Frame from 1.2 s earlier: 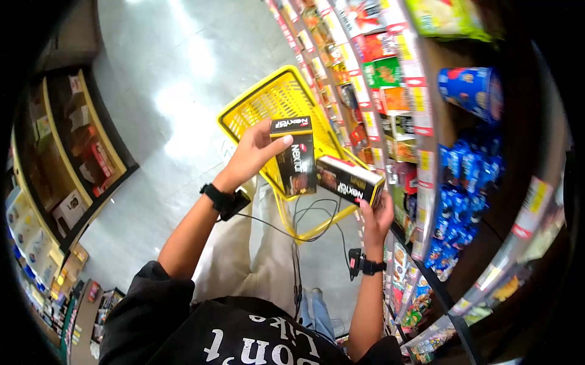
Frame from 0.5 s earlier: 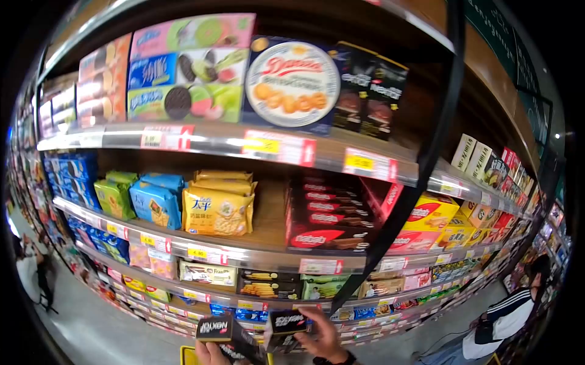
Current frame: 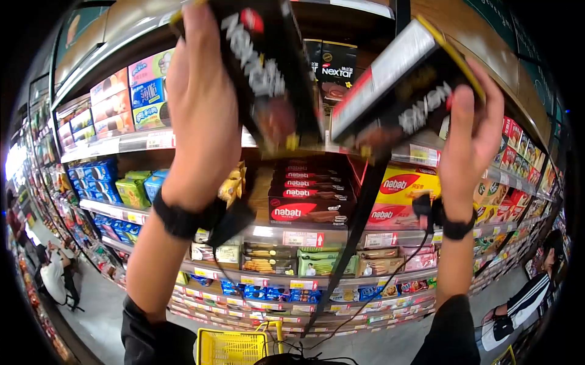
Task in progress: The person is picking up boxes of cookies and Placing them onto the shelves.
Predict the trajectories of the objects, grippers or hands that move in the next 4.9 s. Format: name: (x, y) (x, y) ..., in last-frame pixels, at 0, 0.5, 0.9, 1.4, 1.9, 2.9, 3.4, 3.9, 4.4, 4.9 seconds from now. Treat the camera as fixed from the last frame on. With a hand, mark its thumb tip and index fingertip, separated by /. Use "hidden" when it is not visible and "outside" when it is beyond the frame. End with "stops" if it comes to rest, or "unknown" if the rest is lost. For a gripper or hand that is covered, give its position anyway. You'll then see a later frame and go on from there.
black Nextar cookie box: (261, 73) (310, 55) (310, 60) (313, 69) (315, 80) (312, 68) (306, 68) (304, 68) (304, 66) (307, 79)
black Nextar cookie box: (402, 96) (356, 74) (353, 81) (355, 80) (351, 85) (353, 78) (347, 77) (351, 78) (351, 79) (351, 83)
left hand: (187, 5)/outside (298, 3)/(292, 6) (298, 10)/outside (317, 35)/(300, 15) (314, 43)/(296, 26) (342, 118)/(347, 77) (338, 120)/(346, 85) (331, 117)/(336, 83) (315, 97)/(302, 53) (313, 68)/(300, 28)
right hand: (451, 74)/(461, 50) (368, 51)/(373, 32) (368, 53)/(373, 35) (370, 49)/(376, 33) (359, 63)/(373, 39) (411, 63)/(401, 79) (353, 45)/(333, 69) (351, 43)/(328, 66) (355, 38)/(334, 62) (386, 61)/(364, 80)

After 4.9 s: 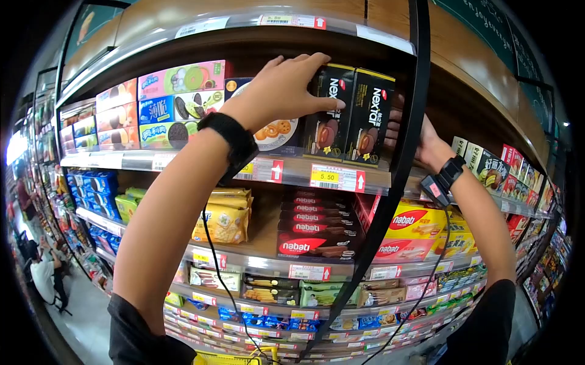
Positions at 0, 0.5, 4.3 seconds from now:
left hand: (338, 102)/(326, 57) (330, 91)/(326, 56) unknown

